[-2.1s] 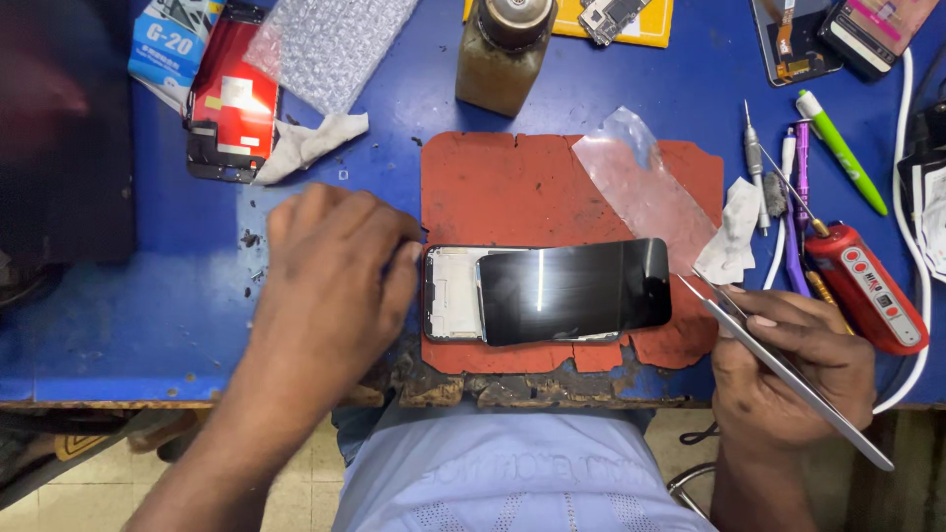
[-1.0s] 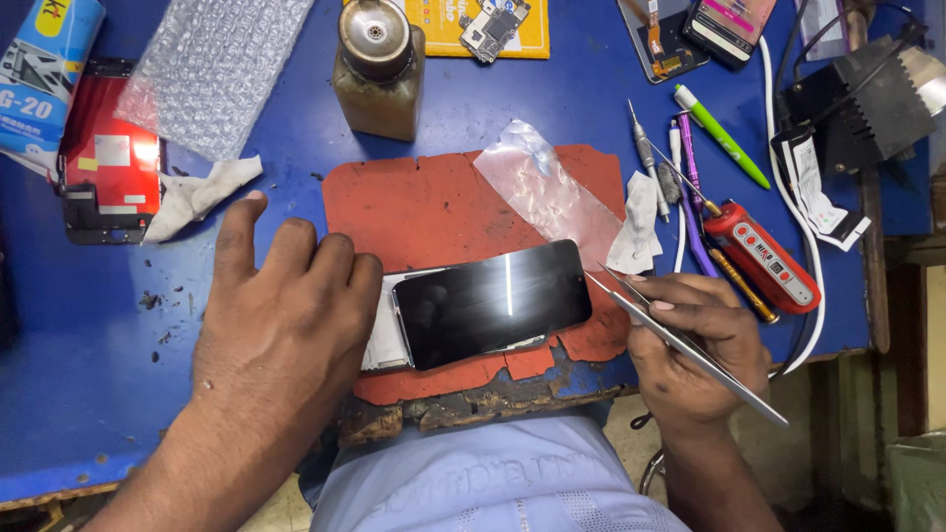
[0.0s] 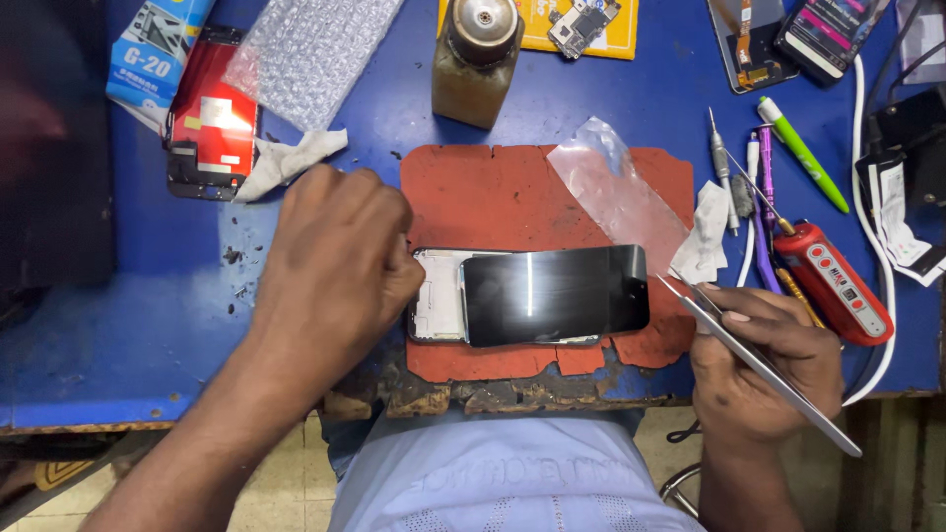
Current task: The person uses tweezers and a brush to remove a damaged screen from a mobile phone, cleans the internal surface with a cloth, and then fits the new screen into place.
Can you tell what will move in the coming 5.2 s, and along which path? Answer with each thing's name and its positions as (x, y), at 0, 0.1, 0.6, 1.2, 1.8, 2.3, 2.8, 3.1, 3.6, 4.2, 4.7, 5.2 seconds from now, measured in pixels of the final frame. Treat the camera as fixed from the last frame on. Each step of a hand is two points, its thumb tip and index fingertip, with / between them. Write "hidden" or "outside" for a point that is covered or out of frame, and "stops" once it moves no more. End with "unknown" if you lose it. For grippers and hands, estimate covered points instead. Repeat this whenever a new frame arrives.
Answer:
metal tweezers: (758, 364) (766, 366) (786, 373) (659, 385) (517, 343) (515, 341) (519, 352) (590, 377) (644, 405) (652, 388) (661, 372) (624, 352)
black phone screen panel: (556, 296) (556, 296) (556, 296) (562, 284) (566, 275) (565, 273) (564, 274) (569, 279) (569, 279) (569, 279) (570, 252) (567, 219)
opened phone body with white interior: (507, 297) (507, 297) (507, 297) (512, 281) (514, 277) (513, 276) (512, 278) (520, 278) (520, 278) (520, 278) (525, 271) (530, 253)
left hand: (397, 245)/(394, 233) (350, 244)/(345, 231) (327, 257)/(307, 184) (432, 332)/(411, 221) (419, 327)/(409, 214) (422, 325)/(411, 216) (418, 328)/(412, 213) (408, 297)/(398, 232) (421, 283)/(405, 292) (400, 303)/(401, 201) (461, 337)/(439, 228) (464, 334)/(448, 233)
right hand: (704, 306)/(743, 321) (711, 308)/(750, 322) (737, 333)/(760, 336) (592, 349)/(621, 342) (455, 319)/(469, 299) (455, 321)/(465, 299) (461, 331)/(470, 314) (519, 348)/(531, 325) (577, 366)/(608, 357) (582, 372)/(608, 352) (596, 364)/(614, 345) (557, 346)/(572, 327)

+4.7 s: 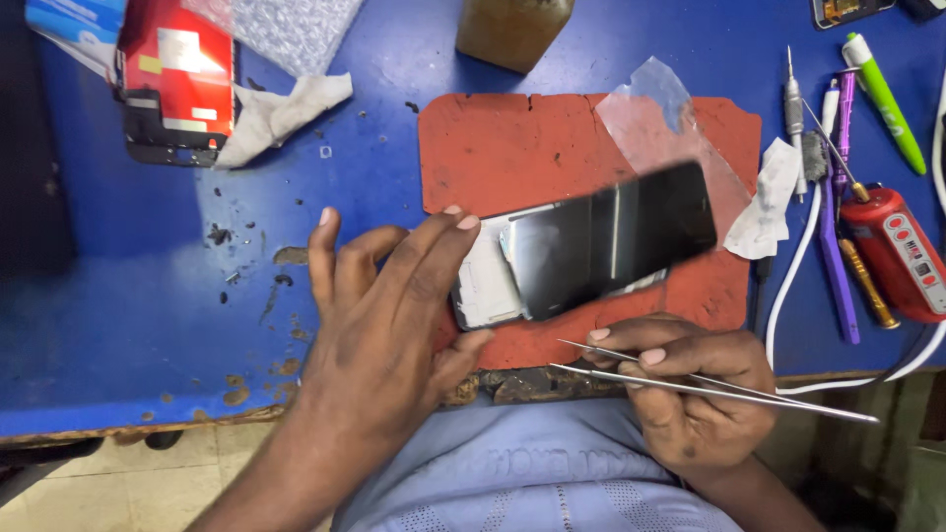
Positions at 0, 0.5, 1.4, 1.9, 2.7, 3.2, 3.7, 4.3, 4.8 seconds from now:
metal tweezers: (714, 389) (675, 367) (656, 363) (659, 363) (658, 355) (672, 360) (683, 377) (680, 387) (633, 418)
black phone screen panel: (609, 241) (605, 199) (599, 197) (600, 197) (600, 195) (607, 195) stops
opened phone body with white interior: (556, 262) (559, 238) (553, 237) (554, 235) stops
left hand: (483, 341)/(464, 221) (485, 336)/(475, 226) (486, 330)/(467, 221) (488, 332)/(464, 221) (485, 325)/(466, 223) (479, 332)/(493, 269) (497, 344)/(499, 319) (388, 318)/(366, 321) (478, 399)/(487, 382)
right hand: (638, 373)/(659, 353) (591, 349)/(612, 331) (568, 345)/(594, 327) (570, 340)/(595, 324) (579, 352)/(603, 331) (600, 361)/(614, 336) (609, 372)/(628, 351) (599, 373)/(616, 360) (559, 412)/(572, 398)

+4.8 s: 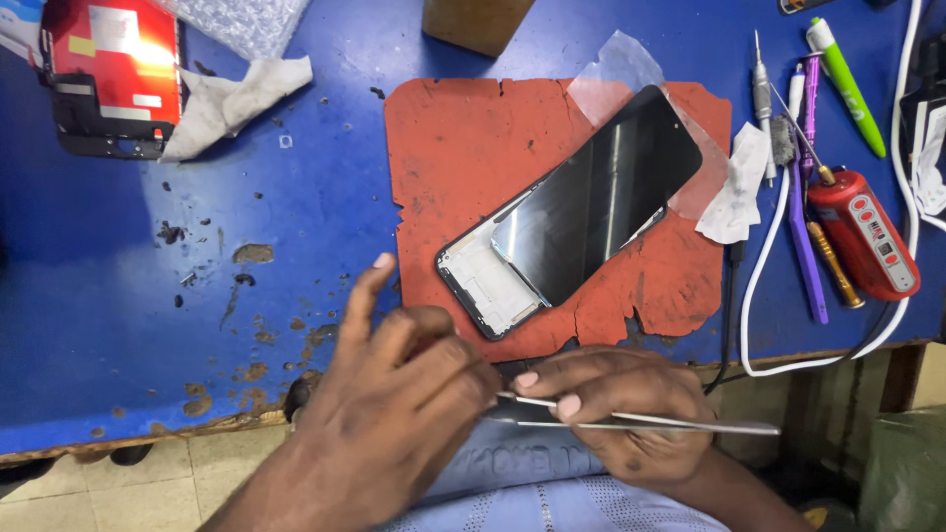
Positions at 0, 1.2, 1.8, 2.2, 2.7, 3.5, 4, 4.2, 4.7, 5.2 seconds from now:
metal tweezers: (636, 423) (632, 390) (637, 390) (637, 391) (635, 387) (685, 380) (691, 374) (690, 373) (717, 360) (828, 335)
left hand: (476, 408)/(485, 390) (466, 321)/(442, 252) (471, 320)/(444, 254) (470, 321)/(445, 253) (469, 322)/(445, 254) (492, 368)/(501, 347) (492, 356)/(501, 325) (499, 356)/(503, 326) (406, 324)/(407, 318) (540, 338)/(523, 214)
right hand: (559, 418)/(574, 404) (549, 369)/(555, 354) (552, 367)/(557, 352) (549, 368)/(548, 349) (554, 371)/(561, 352) (617, 372)/(634, 352) (635, 377)/(647, 352) (634, 379)/(646, 353) (664, 366)/(673, 339) (755, 313)/(780, 307)

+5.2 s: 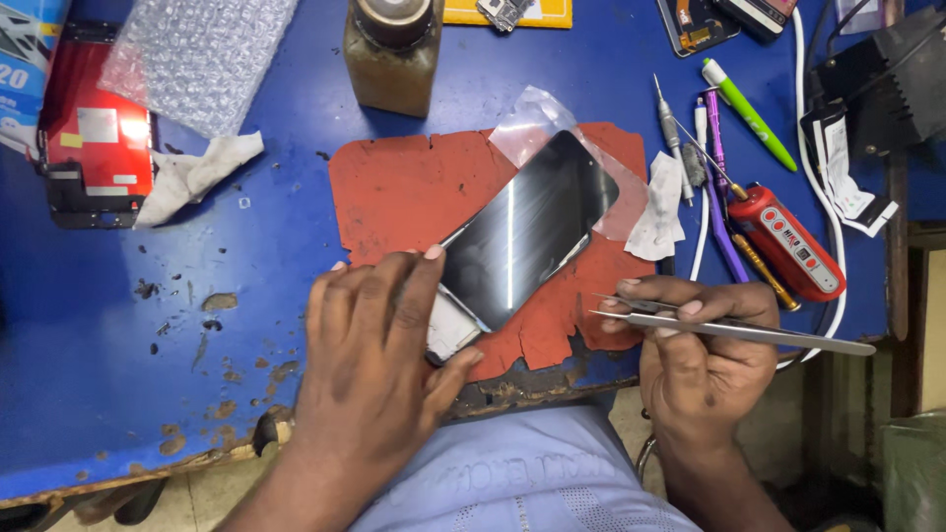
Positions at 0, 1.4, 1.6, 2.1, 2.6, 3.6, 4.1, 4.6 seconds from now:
metal tweezers: (733, 330) (736, 346) (731, 344) (681, 334) (619, 385) (692, 369) (663, 411) (640, 410)
black phone screen panel: (526, 231) (492, 271) (491, 270) (472, 286) (471, 298) (466, 268) (466, 280) (471, 283)
opened phone body with white interior: (494, 269) (472, 304) (470, 310) (464, 306) (464, 303) (460, 308) (463, 315) (472, 310)
left hand: (474, 359)/(432, 250) (470, 351)/(425, 229) (472, 346)/(428, 224) (464, 356)/(434, 240) (443, 371)/(432, 256) (468, 339)/(425, 246) (474, 356)/(424, 254) (487, 359)/(434, 262)
right hand: (667, 317)/(691, 309) (676, 336)/(700, 326) (671, 337)/(695, 327) (618, 343)/(641, 319) (550, 378)/(562, 365) (631, 339)/(676, 336) (597, 371)/(631, 362) (590, 354)/(616, 364)

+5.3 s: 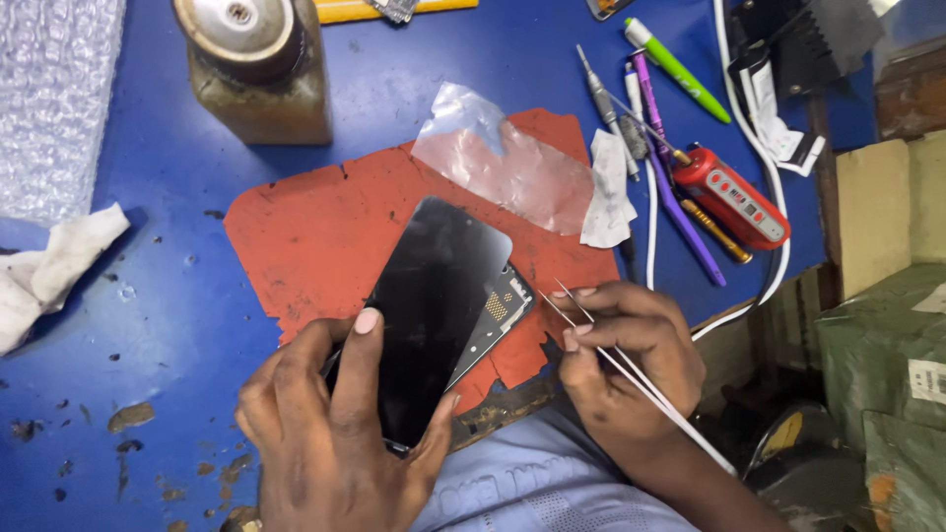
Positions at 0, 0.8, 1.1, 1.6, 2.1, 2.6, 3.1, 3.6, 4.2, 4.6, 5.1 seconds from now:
metal tweezers: (640, 381) (611, 404) (612, 406) (619, 413) (601, 410) (594, 405) (605, 413) (606, 413) (610, 401) (594, 386) (611, 400)
left hand: (445, 396)/(359, 313) (452, 393)/(369, 310) (453, 395)/(370, 310) (453, 393)/(366, 309) (453, 392)/(369, 311) (459, 394)/(362, 313) (460, 387)/(357, 311) (464, 388)/(352, 313) (461, 397)/(350, 311) (457, 398)/(344, 318) (464, 399)/(353, 314)
right hand: (571, 333)/(592, 329) (565, 330)/(577, 332) (563, 335)/(577, 335) (565, 343)/(587, 342) (553, 337)/(572, 332) (545, 331)/(561, 327) (550, 339)/(570, 341) (548, 341)/(564, 340) (543, 333)/(562, 331) (535, 330)/(552, 318) (545, 336)/(564, 333)

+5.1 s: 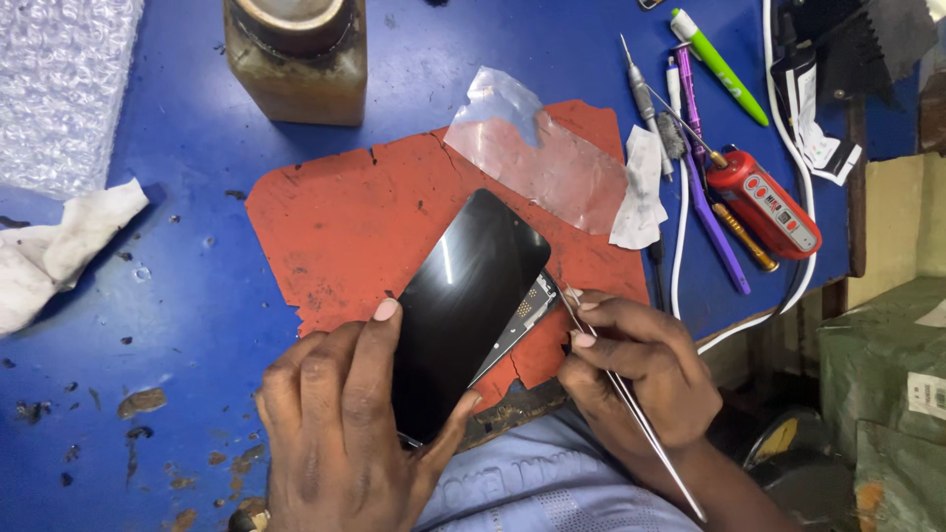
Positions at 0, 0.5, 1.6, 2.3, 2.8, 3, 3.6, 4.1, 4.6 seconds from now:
metal tweezers: (633, 403) (644, 407) (684, 267) (658, 256) (671, 272) (659, 287) (668, 309) (633, 320) (595, 347)
left hand: (483, 394)/(378, 304) (473, 393)/(380, 305) (449, 400)/(368, 299) (450, 399)/(364, 300) (448, 397)/(364, 301) (449, 397)/(363, 302) (448, 403)/(365, 307) (451, 399)/(364, 309) (435, 414)/(360, 313)
right hand: (567, 334)/(588, 333) (577, 336)/(600, 334) (601, 315)/(604, 302) (595, 318)/(587, 306) (592, 319)/(597, 302) (580, 328)/(588, 313) (582, 330)/(588, 322) (543, 350)/(548, 336) (509, 381)/(514, 362)

